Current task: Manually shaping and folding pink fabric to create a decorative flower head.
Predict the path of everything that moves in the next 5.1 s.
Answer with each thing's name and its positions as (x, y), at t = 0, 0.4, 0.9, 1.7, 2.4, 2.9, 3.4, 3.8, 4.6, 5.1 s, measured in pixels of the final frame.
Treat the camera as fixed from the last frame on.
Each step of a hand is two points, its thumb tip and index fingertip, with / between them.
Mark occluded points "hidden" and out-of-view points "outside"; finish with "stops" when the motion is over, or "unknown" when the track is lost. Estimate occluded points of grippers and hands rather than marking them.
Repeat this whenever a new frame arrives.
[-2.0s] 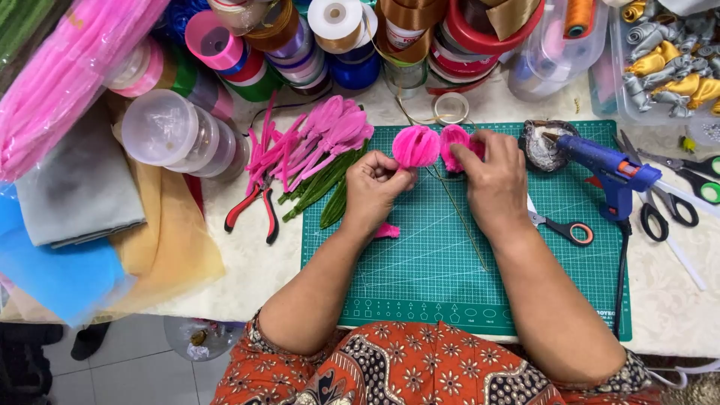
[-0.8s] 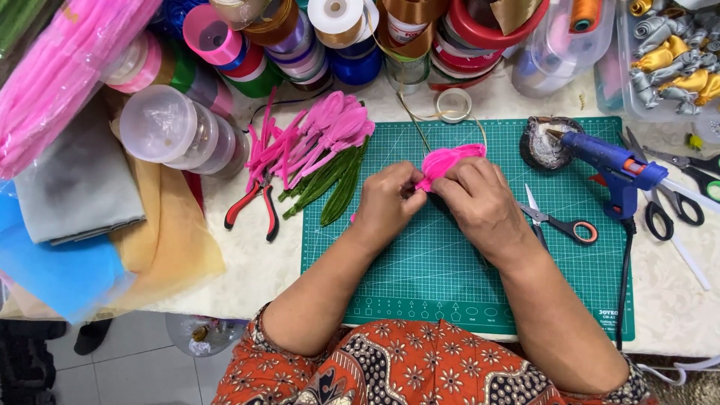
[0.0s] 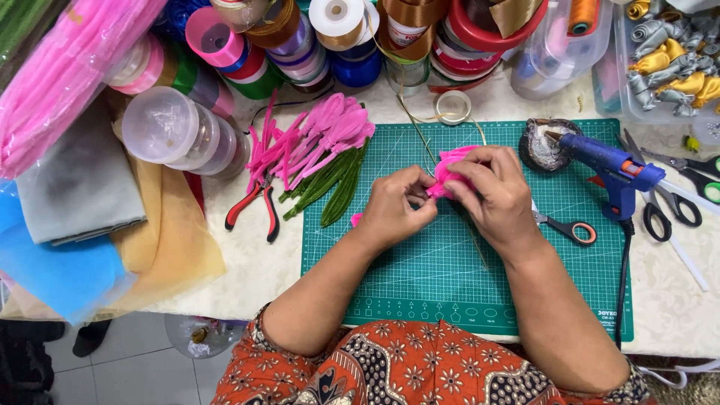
pink flower bud: (451, 172) (459, 176) (463, 181) (452, 213) (375, 118) (382, 119) (431, 151) (423, 138) (413, 158) (413, 158)
pink fuzzy petal: (357, 219) (357, 219) (357, 219) (357, 219) (367, 229) (440, 188) (464, 177) (472, 167) (458, 195) (463, 178)
left hand: (433, 200)/(434, 186) (443, 191)/(436, 181) (442, 198)/(435, 187) (429, 218)/(424, 204) (367, 149)/(365, 143) (376, 146)/(374, 138) (425, 173)/(422, 164) (411, 163)/(399, 156) (434, 199)/(437, 199) (449, 192)/(450, 192)
right hand: (447, 179)/(451, 168) (477, 166)/(465, 157) (470, 192)/(477, 152) (461, 248)/(463, 184) (372, 244)/(367, 220) (432, 202)/(437, 183) (460, 186)/(474, 166) (464, 179)/(488, 150) (455, 185)/(452, 174) (446, 178)/(461, 169)

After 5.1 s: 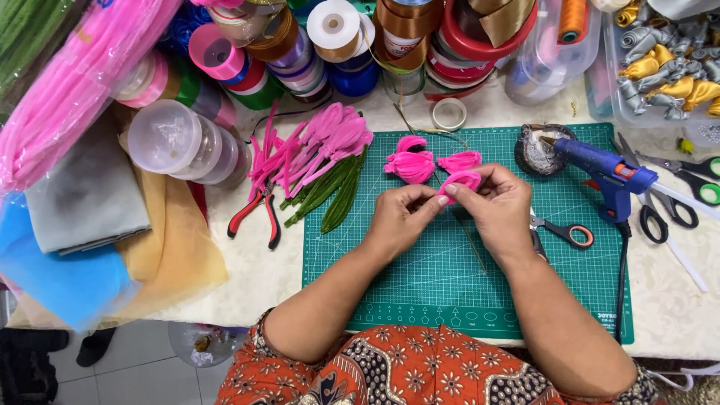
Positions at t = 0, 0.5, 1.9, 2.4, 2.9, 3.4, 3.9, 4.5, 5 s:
pink fuzzy petal: (460, 185) (449, 173) (431, 188) (429, 186) (430, 188) (431, 186) (436, 185) stops
left hand: (446, 199)/(447, 198) (433, 188)/(436, 195) (434, 191)/(434, 185) (428, 188)/(431, 186) (428, 195)/(433, 193) (426, 193)/(430, 188) (434, 190)/(438, 184) (426, 189)/(428, 180) (432, 193)/(434, 188)
right hand: (443, 185)/(457, 176) (439, 178)/(453, 172) (439, 187)/(436, 189) (439, 188)/(435, 189) (439, 192)/(440, 194) (443, 189)/(445, 191) (439, 192)/(438, 190) (442, 190)/(438, 189) (439, 195)/(434, 197)

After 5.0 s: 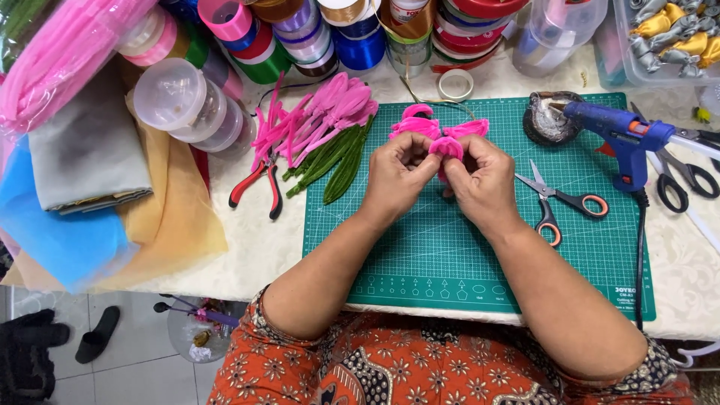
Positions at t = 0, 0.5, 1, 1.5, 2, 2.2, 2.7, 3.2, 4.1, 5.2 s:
left hand: (438, 156)/(441, 150) (434, 157)/(435, 155) (431, 154)/(430, 138) (437, 152)/(436, 149) (445, 161)/(448, 158) (442, 162)/(450, 161) (439, 154)/(448, 153) (438, 163)/(442, 155) (441, 171)/(446, 166) (448, 169)/(453, 169)
right hand: (446, 157)/(441, 160) (450, 156)/(445, 154) (451, 153)/(448, 152) (452, 149)/(450, 151) (441, 143)/(453, 140) (444, 142)/(457, 147) (447, 143)/(456, 144) (447, 146)/(457, 149) (449, 139)/(464, 146) (441, 144)/(458, 145)

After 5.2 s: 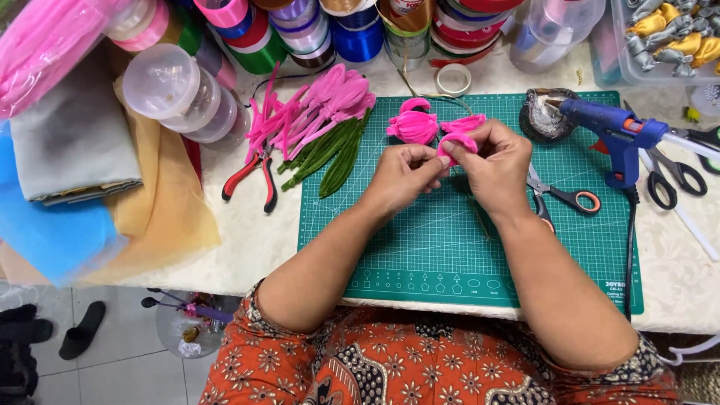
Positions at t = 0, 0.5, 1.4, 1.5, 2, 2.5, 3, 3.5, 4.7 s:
pink fuzzy petal: (457, 146) (456, 151) (443, 144) (445, 143) (445, 156) hidden hidden hidden hidden
pink fuzzy petal: (465, 124) (465, 124) (465, 124) (465, 124) (462, 128) (453, 144) (450, 141) (448, 146) (447, 147)
left hand: (445, 164)/(449, 164) (441, 166)/(447, 170) (431, 161)/(439, 164) (433, 158)/(438, 157) (432, 163)/(418, 160) (442, 153)/(444, 155) (444, 160)/(442, 163) (438, 160)/(441, 170) (434, 165)/(437, 174)
right hand: (438, 139)/(455, 140) (437, 144)/(450, 141) (447, 130)/(459, 132) (452, 124)/(458, 125) (471, 130)/(469, 119) (462, 134)/(462, 131) (449, 136)/(460, 139) (443, 138)/(455, 147) (441, 135)/(457, 132)

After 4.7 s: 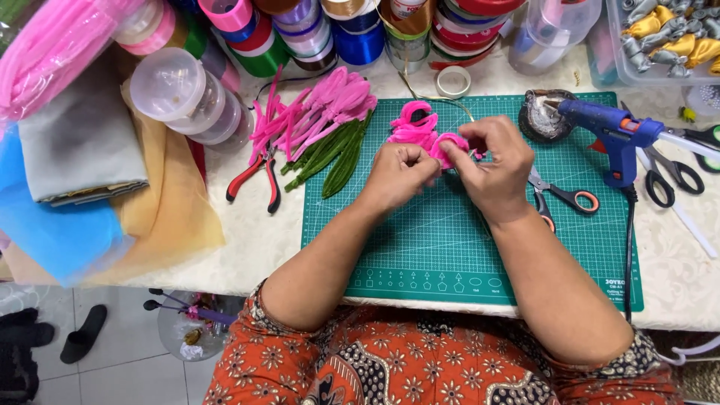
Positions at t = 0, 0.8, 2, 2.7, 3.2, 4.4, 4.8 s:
pink fuzzy petal: (449, 147) (467, 116) (474, 112) stops
pink flower on wire stem: hidden hidden hidden hidden (463, 97) (449, 138) (454, 155)
left hand: (436, 165)/(439, 174) outside (316, 41)/(324, 47) outside (405, 125)/(417, 115) (425, 153)/(415, 148) (422, 163)/(418, 147)
right hand: (443, 136)/(459, 132) (483, 119)/(479, 103) (477, 121)/(474, 114) (481, 123)/(477, 114) (525, 109)/(524, 95) (464, 151)/(475, 141) (467, 171)/(479, 184)

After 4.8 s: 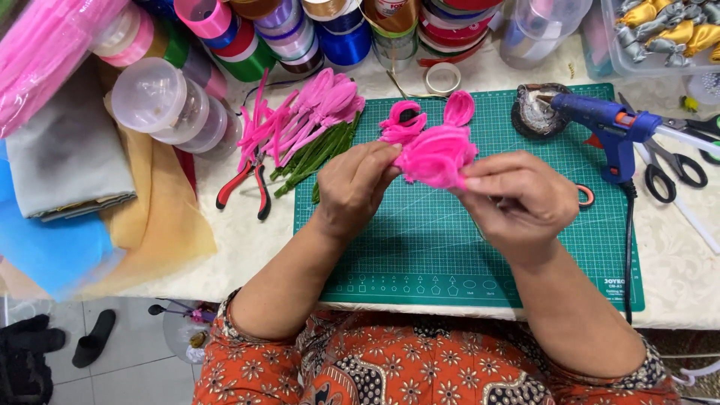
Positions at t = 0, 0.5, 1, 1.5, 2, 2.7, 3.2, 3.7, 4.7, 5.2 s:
pink flower on wire stem: (438, 156) (442, 165) (440, 152) (441, 147) (439, 149) (436, 145) (437, 146) (439, 148) (431, 141) (426, 147)
right hand: (450, 173)/(462, 186) (456, 190)/(468, 177) (435, 173)/(438, 157) (434, 162)/(436, 154) (430, 165)/(438, 169) (430, 161)/(442, 168) (431, 159)/(444, 168) (431, 163)/(447, 167) (435, 163)/(441, 165) (427, 166)/(435, 174)

